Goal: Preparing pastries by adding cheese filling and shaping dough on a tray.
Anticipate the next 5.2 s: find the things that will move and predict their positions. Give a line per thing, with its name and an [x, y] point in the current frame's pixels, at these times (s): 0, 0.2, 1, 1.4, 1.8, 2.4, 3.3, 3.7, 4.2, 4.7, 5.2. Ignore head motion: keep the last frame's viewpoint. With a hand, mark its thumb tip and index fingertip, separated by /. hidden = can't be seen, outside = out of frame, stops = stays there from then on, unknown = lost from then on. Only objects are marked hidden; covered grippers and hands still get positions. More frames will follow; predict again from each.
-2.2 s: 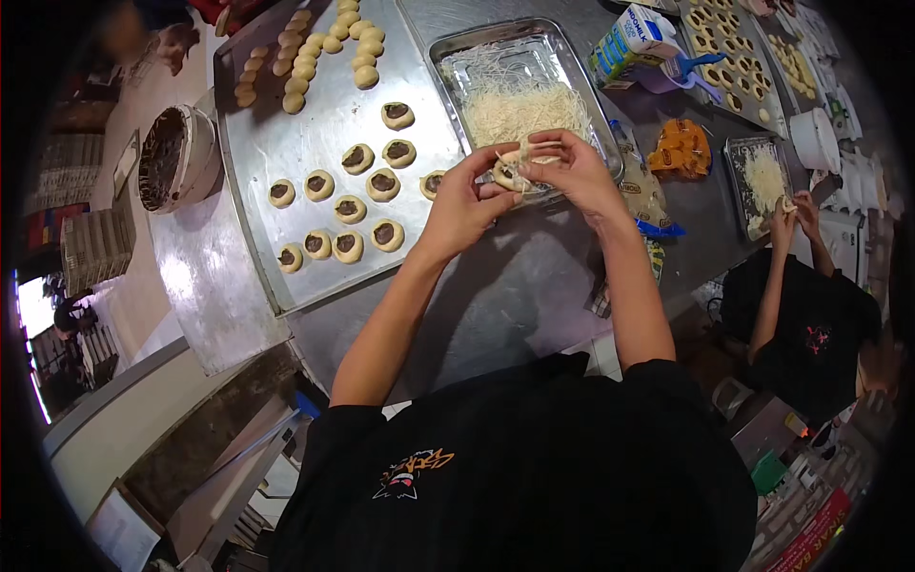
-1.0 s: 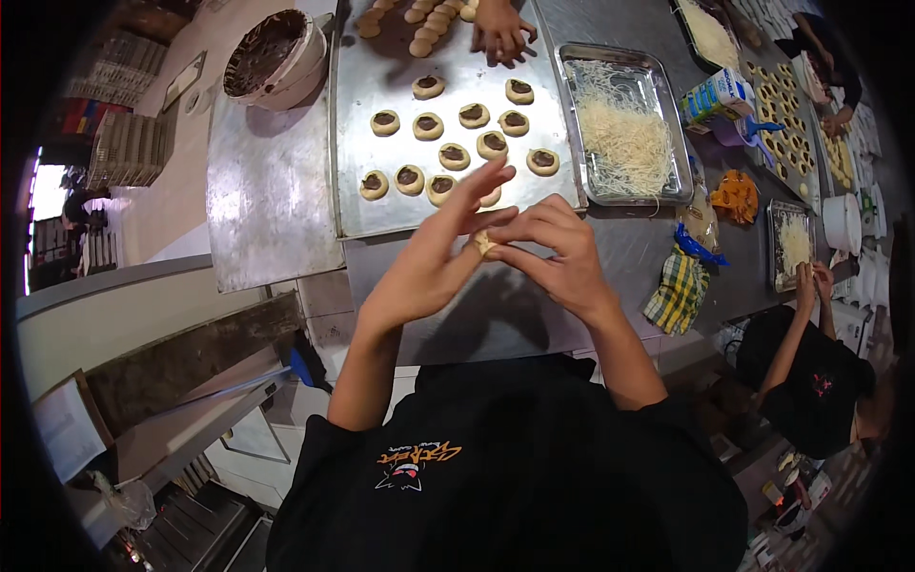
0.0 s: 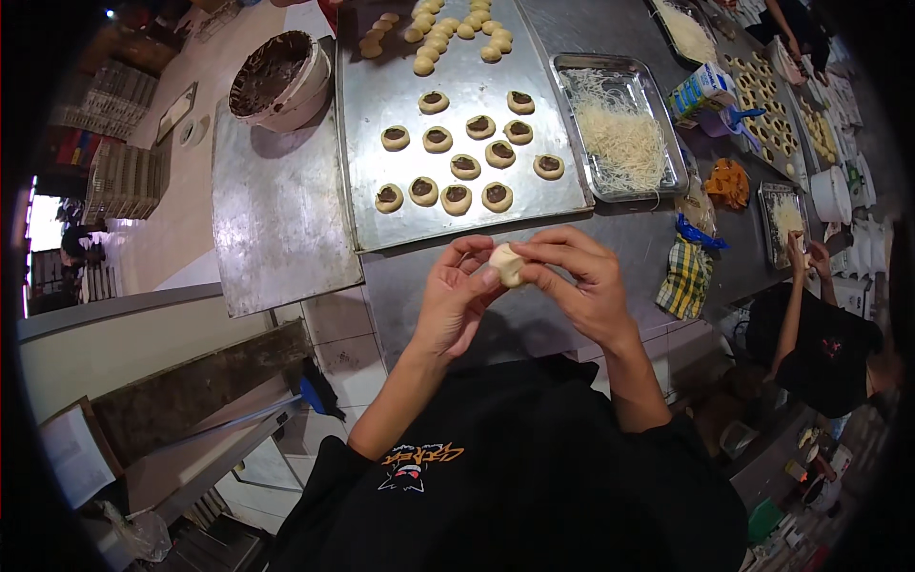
filled dough piece: [508, 265] [504, 262] [492, 265] [478, 284] [479, 297] [457, 297] [385, 169] stops
chocolate-filled dough piece: [395, 139] [395, 139] [395, 139] [395, 139] [395, 139] [395, 139] [395, 139] [395, 139] [395, 139] [395, 139] [418, 166]
left hand: [485, 261]/[492, 243] [482, 263]/[488, 252] [478, 254]/[492, 252] [444, 234]/[482, 228] [468, 246]/[485, 245] [441, 250]/[464, 257] [459, 322]/[421, 286] [468, 331]/[426, 288] [470, 335]/[427, 289] [468, 336]/[424, 290] [431, 278]/[429, 265]
right hand: [523, 281]/[520, 251] [523, 278]/[520, 255] [512, 273]/[506, 251] [495, 286]/[488, 269] [494, 301]/[487, 285] [476, 295]/[466, 280] [384, 164]/[391, 148] [387, 158]/[389, 149] [383, 198]/[378, 159] [419, 127]/[416, 117] [437, 148]/[432, 149]

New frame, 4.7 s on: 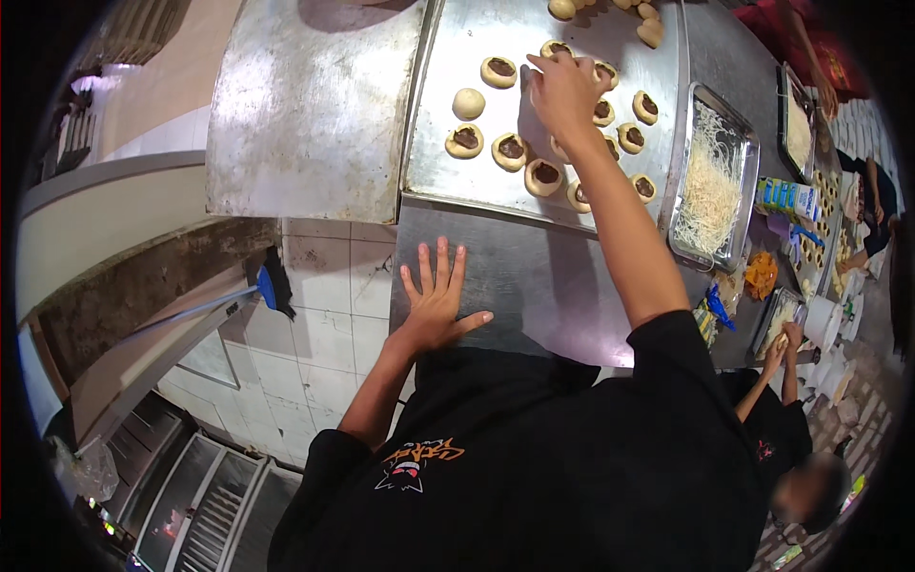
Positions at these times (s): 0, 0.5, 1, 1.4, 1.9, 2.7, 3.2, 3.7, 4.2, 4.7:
chocolate-filled dough piece: [499, 70] [530, 128] [580, 238] [609, 242] [684, 214] [688, 223] [695, 229] [702, 230] [709, 241] [722, 253]
left hand: [489, 317]/[457, 250] [490, 260]/[480, 232] [557, 210]/[590, 222] [596, 215]/[616, 225] [678, 195]/[683, 198] [688, 232]/[690, 207] [689, 241]/[689, 210] [709, 239]/[705, 216] [712, 244]/[715, 222] [733, 247]/[735, 208]
right hand: [531, 72]/[530, 58] [564, 121]/[551, 115] [674, 237]/[689, 225] [684, 202]/[698, 199] [716, 221]/[716, 215] [711, 230]/[716, 228] [717, 240]/[715, 232] [710, 241]/[710, 224] [712, 254]/[721, 242] [716, 256]/[722, 244]

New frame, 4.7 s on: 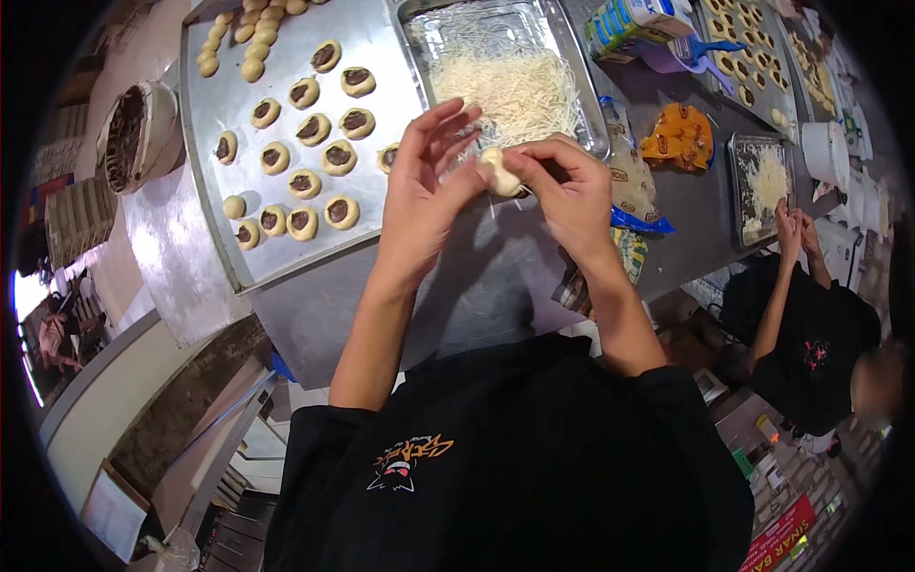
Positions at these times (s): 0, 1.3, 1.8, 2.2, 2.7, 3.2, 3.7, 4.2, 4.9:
chocolate-filled dough piece: [499, 172] [294, 349] [284, 330] [282, 339] [313, 321] [245, 186] [252, 169] [250, 175] [233, 186]
chocolate-filled dough piece: [226, 146] [226, 146] [226, 146] [226, 146] [226, 146] [226, 146] [226, 146] [226, 146] [236, 189]
left hand: [480, 161]/[466, 106] [234, 320]/[275, 300] [241, 295]/[272, 288] [244, 307]/[266, 291] [290, 287]/[304, 280] [241, 289]/[266, 263] [239, 294]/[261, 272] [239, 290]/[261, 269] [226, 266]/[247, 245]
right hand: [505, 177]/[503, 156] [296, 357]/[282, 343] [288, 347]/[275, 332] [274, 349]/[265, 337] [300, 336]/[288, 323] [243, 198]/[244, 166] [241, 168]/[255, 144] [246, 174]/[256, 154] [243, 165]/[247, 172]

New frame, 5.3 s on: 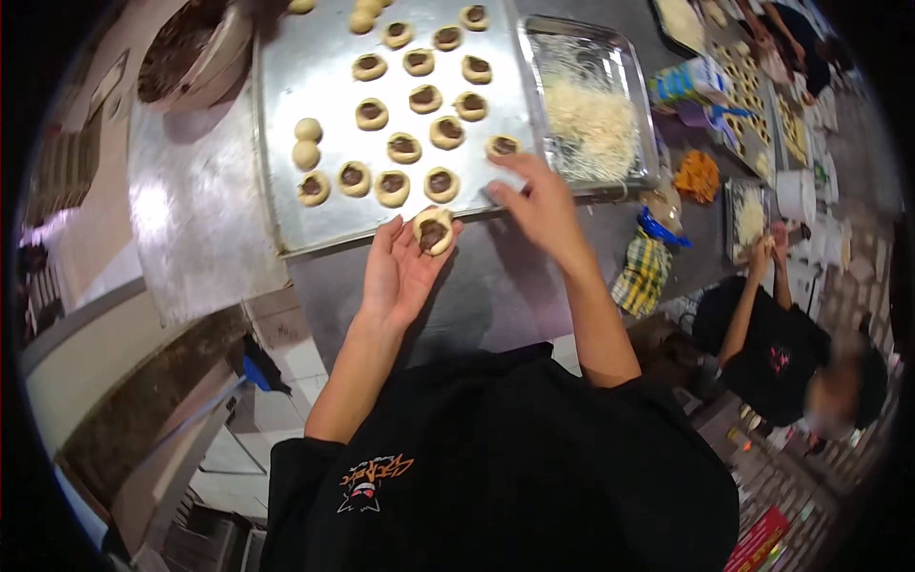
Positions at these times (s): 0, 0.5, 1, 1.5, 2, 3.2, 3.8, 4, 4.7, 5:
chocolate-filled dough piece: [432, 232] [466, 221] [584, 162] [610, 159] [621, 163] [640, 148] [633, 142] [645, 163] [484, 320] [435, 388]
left hand: [399, 214]/[441, 211] [426, 205]/[463, 200] [554, 143]/[570, 151] [588, 150]/[590, 147] [620, 182]/[609, 152] [629, 162]/[603, 135] [614, 149]/[601, 123] [614, 169]/[604, 138] [412, 243]/[474, 197] [373, 304]/[469, 250]
right hand: [493, 187]/[492, 175] [584, 158]/[599, 153] [631, 155]/[630, 154] [613, 164]/[615, 159] [618, 172]/[612, 157] [639, 158]/[638, 140] [627, 174]/[635, 135] [632, 191]/[642, 158] [485, 327]/[480, 307] [455, 356]/[444, 336]

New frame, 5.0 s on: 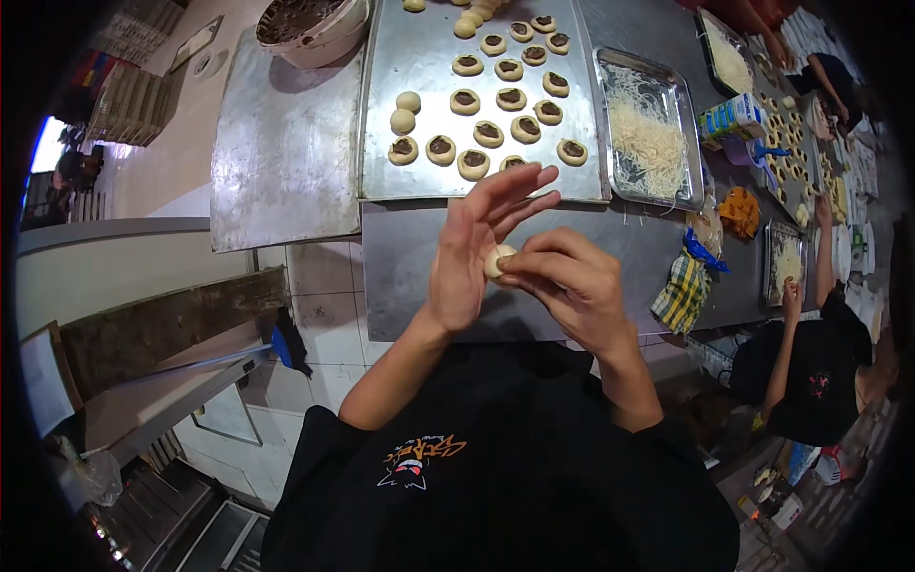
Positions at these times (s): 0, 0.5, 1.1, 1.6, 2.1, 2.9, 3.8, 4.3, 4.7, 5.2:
chocolate-filled dough piece: [499, 262] [478, 289] [457, 283] [446, 271] [430, 240] [425, 114] stops
chocolate-filled dough piece: [403, 150] [403, 150] [403, 150] [403, 150] [403, 150] [403, 150] [431, 136] [525, 179] [595, 187] [619, 185]
left hand: [459, 187]/[539, 180] [468, 201]/[518, 214] [434, 232]/[465, 232] [431, 207]/[452, 211] [410, 196]/[436, 201] [383, 183]/[382, 176] [399, 147]/[409, 137] [483, 172]/[500, 165] [564, 178]/[581, 177] [591, 172]/[607, 176]
right hand: [509, 285]/[506, 255] [500, 287]/[496, 269] [480, 287]/[471, 265] [475, 277]/[463, 260] [449, 248]/[449, 227] [430, 111]/[446, 115] [525, 276]/[523, 266] [578, 218]/[575, 214] [645, 151]/[653, 139] [644, 140]/[644, 136]

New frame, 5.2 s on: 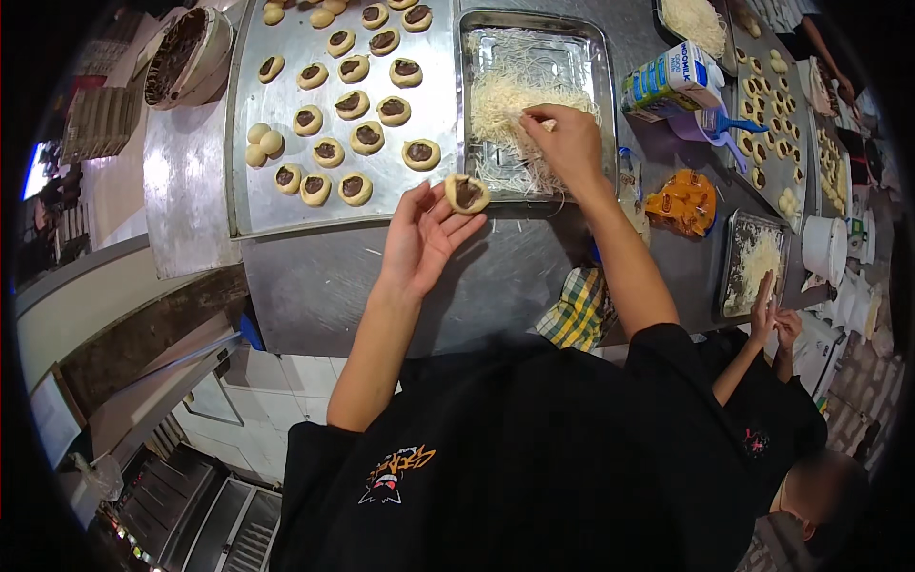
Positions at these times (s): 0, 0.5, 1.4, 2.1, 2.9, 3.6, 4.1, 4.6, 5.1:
chocolate-filled dough piece: [466, 193] [507, 153] [507, 162] [464, 140] [484, 219] [306, 310] [235, 336] [230, 335] [244, 333]
left hand: [425, 184]/[457, 180] [475, 142]/[497, 142] [510, 180]/[511, 135] [470, 140]/[473, 125] [475, 219]/[488, 154] [298, 307]/[302, 258] [219, 308]/[240, 288] [200, 289]/[231, 275] [221, 276]/[262, 263]
right hand: [526, 121]/[530, 114] [555, 131]/[556, 123] [515, 156]/[521, 142] [542, 143]/[538, 112] [502, 231]/[503, 204] [319, 329]/[319, 307] [253, 345]/[233, 324] [257, 340]/[239, 321] [268, 343]/[256, 328]

